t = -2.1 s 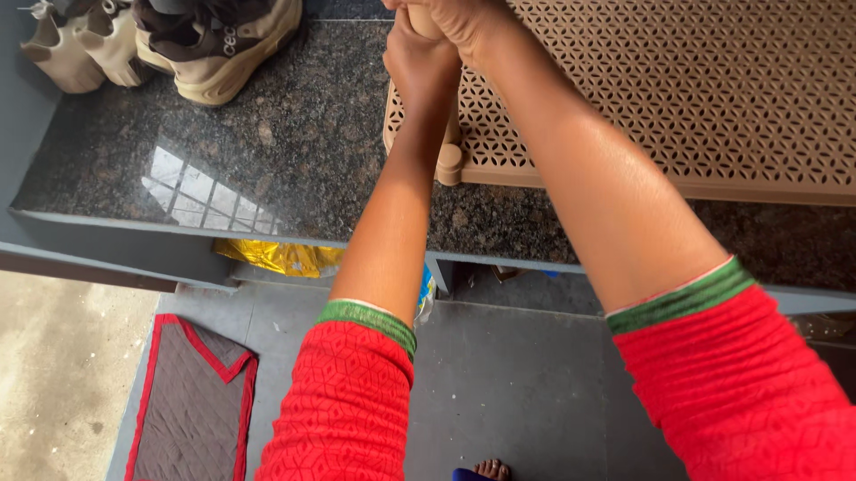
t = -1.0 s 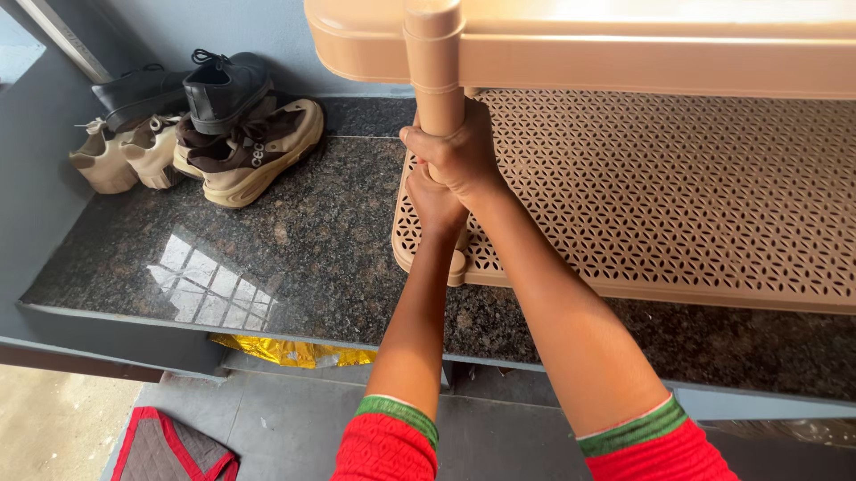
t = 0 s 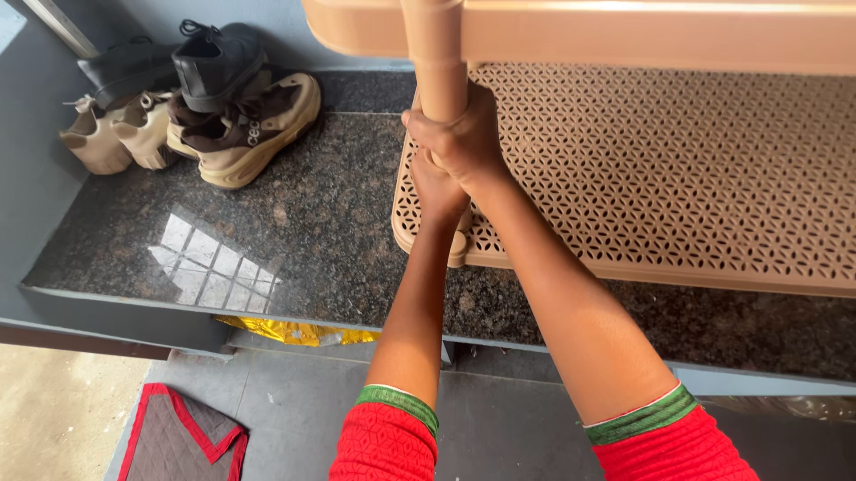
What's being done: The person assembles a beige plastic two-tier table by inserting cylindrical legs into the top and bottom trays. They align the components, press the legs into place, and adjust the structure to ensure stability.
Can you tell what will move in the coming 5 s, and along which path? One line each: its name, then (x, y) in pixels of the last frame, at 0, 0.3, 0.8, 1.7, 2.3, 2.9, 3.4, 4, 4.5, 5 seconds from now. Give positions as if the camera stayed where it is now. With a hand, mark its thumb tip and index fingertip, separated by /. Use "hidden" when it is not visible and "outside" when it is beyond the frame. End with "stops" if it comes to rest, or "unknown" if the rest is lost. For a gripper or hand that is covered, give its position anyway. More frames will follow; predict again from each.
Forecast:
beige plastic two-tier table: (629, 120) (633, 126) (621, 132) (622, 126) (623, 130) (655, 122) (676, 118) (668, 117) (674, 83) (677, 87)
left hand: (477, 150)/(465, 156) (457, 145)/(460, 142) (485, 182)/(473, 178) (475, 214)/(459, 209) (478, 233)/(462, 216) (492, 101)/(437, 99) (498, 105)/(471, 99) (475, 99)/(458, 98) (486, 96)/(450, 110) (481, 112)/(459, 103)
right hand: (409, 118)/(417, 120) (417, 153)/(431, 131) (457, 268)/(471, 233) (459, 270)/(459, 222) (460, 260)/(461, 214) (431, 141)/(417, 148) (430, 144)/(449, 133) (459, 134)/(435, 132) (451, 138)/(428, 135) (438, 166)/(446, 160)

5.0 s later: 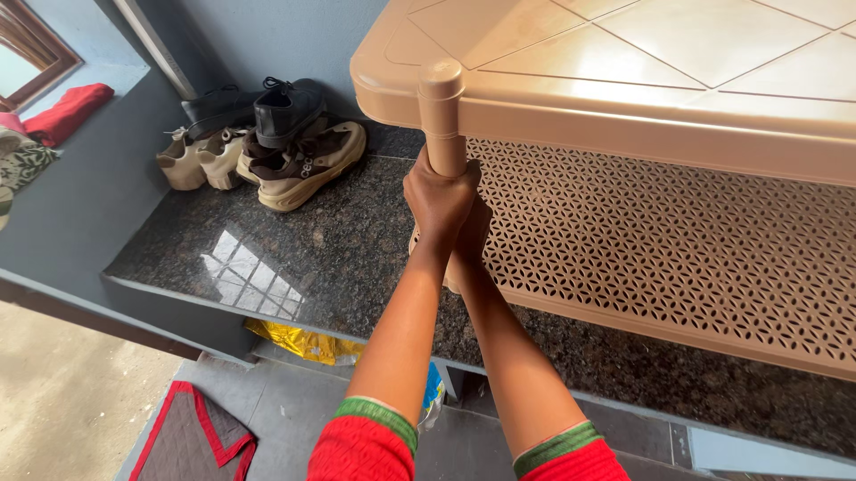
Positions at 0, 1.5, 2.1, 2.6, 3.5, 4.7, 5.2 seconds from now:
beige plastic two-tier table: (642, 160) (715, 135) (783, 126) (747, 123) (786, 139) (741, 138) (813, 163)
left hand: (471, 167)/(456, 159) (490, 51)/(456, 19) (736, 82)/(686, 30) outside outside outside outside
right hand: (444, 206)/(452, 201) (508, 46)/(544, 7) (790, 89)/(853, 43) outside outside outside outside

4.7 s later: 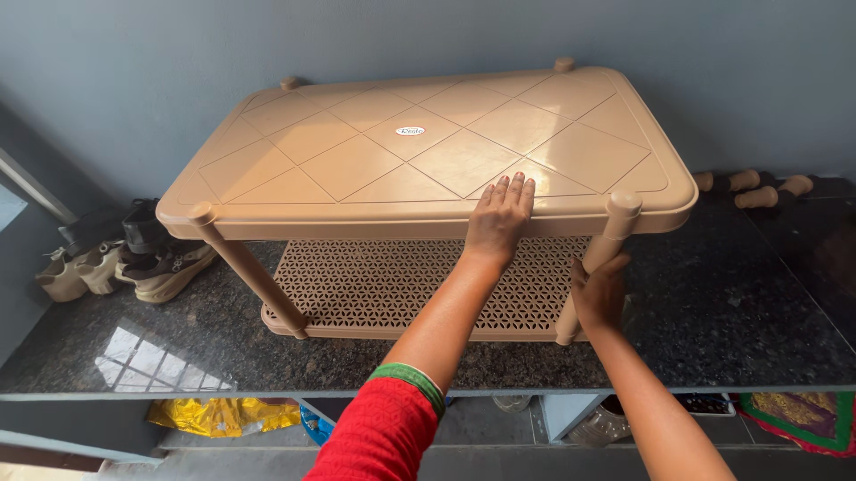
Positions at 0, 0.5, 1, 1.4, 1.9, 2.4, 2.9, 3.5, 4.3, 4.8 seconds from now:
beige plastic two-tier table: (421, 214) (433, 224) (437, 223) (422, 209) (413, 204) (399, 203) (438, 198) (430, 187) (419, 196) (417, 195)
left hand: (515, 209)/(528, 178) (536, 168)/(545, 146) (569, 111)/(587, 71) (531, 94)/(559, 53) (603, 210)/(616, 153) (563, 369)/(579, 299) (566, 282)/(569, 272) (557, 212)/(556, 213) (536, 161)/(540, 157) (535, 163)/(544, 156)
right hand: (573, 262)/(611, 255) (619, 226)/(669, 205) (649, 168)/(698, 141) (626, 177)/(704, 122) (630, 188)/(699, 134) (621, 197)/(690, 133) (624, 187)/(672, 126) (615, 181)/(634, 123) (601, 128)/(608, 113) (601, 120)/(606, 108)

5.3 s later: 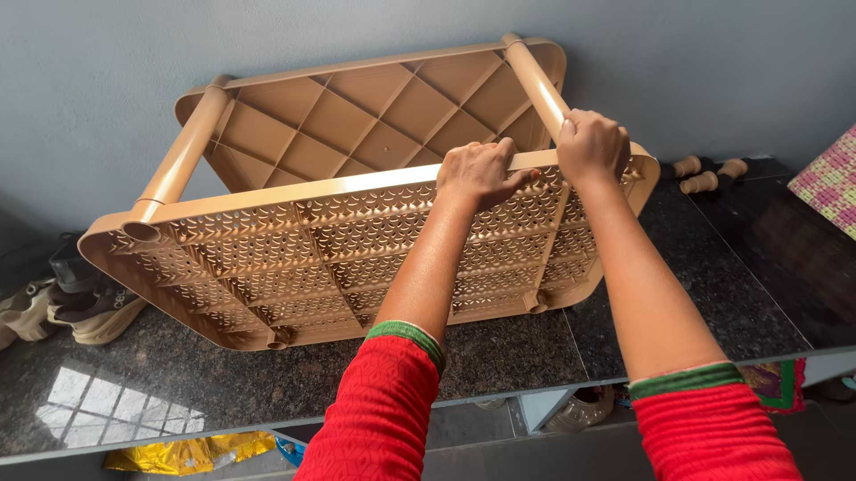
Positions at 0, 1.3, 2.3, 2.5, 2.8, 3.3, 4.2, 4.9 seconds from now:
beige plastic two-tier table: (374, 200) (349, 210) (358, 241) stops
black caster wheel with beige socket: (671, 172) (671, 172) (671, 172) (671, 172) (671, 172) (671, 172) (671, 172) (651, 190)
left hand: (537, 176)/(506, 166) (533, 153)/(489, 128) (729, 139)/(707, 95) (736, 131)/(716, 87) (741, 119)/(721, 85) (728, 131)/(713, 107) (667, 202)/(654, 177) (637, 221)/(628, 194)
right hand: (571, 123)/(568, 118) (569, 148)/(576, 126) (731, 140)/(743, 113) (745, 127)/(761, 95) (748, 118)/(761, 87) (731, 131)/(736, 108) (682, 195)/(684, 177) (654, 215)/(654, 191)

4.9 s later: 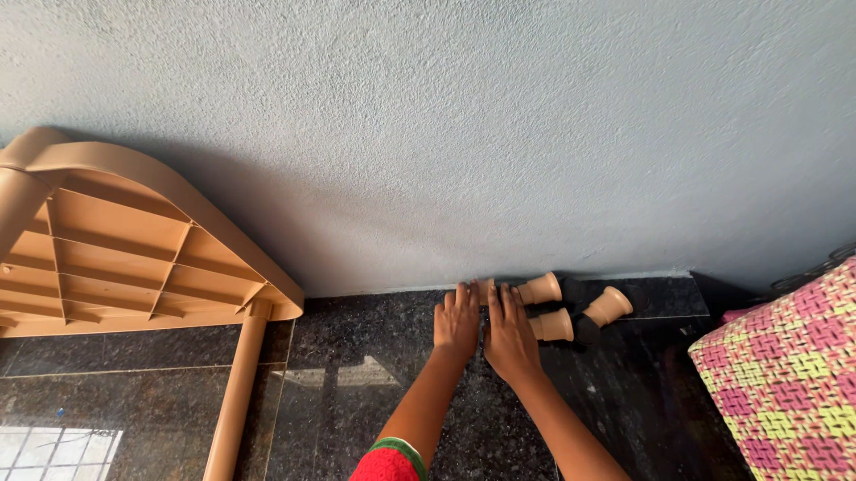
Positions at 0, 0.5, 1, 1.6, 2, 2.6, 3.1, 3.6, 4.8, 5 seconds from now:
beige plastic two-tier table: (100, 341) (100, 341) (100, 341) (100, 341) (100, 341) (100, 341) (18, 303) (47, 277) (81, 290) (81, 288)
black caster wheel with beige socket: (484, 291) (474, 307) (445, 338) (370, 351) (243, 436) outside hidden outside outside outside
left hand: (474, 326)/(468, 279) (463, 327)/(457, 300) (449, 346)/(444, 319) (377, 308)/(362, 281) (245, 345)/(236, 296) outside outside outside outside outside
right hand: (489, 327)/(495, 288) (490, 332)/(483, 294) (461, 359)/(454, 316) (366, 364)/(389, 308) (228, 439)/(262, 342) outside unknown

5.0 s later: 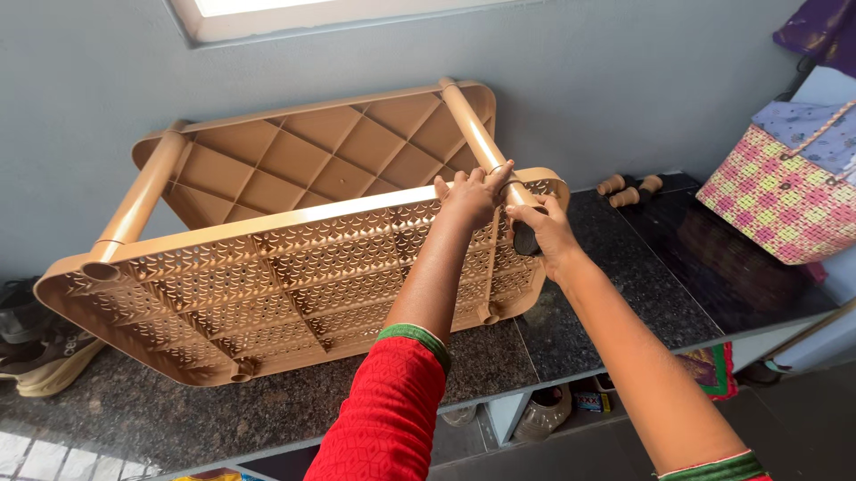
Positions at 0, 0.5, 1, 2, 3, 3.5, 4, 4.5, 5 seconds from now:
left hand: (502, 195)/(512, 159) (491, 203)/(511, 157) (490, 206)/(512, 162) (491, 206)/(513, 162) (483, 207)/(511, 163) (481, 202)/(510, 163) (492, 191)/(511, 157) (491, 203)/(514, 158) (490, 204)/(515, 159)
right hand: (510, 206)/(520, 196) (499, 205)/(518, 191) (495, 213)/(526, 191) (499, 204)/(524, 196) (500, 199)/(512, 206) (505, 188)/(509, 204) (498, 195)/(507, 208) (493, 204)/(511, 209) (492, 211)/(511, 208)

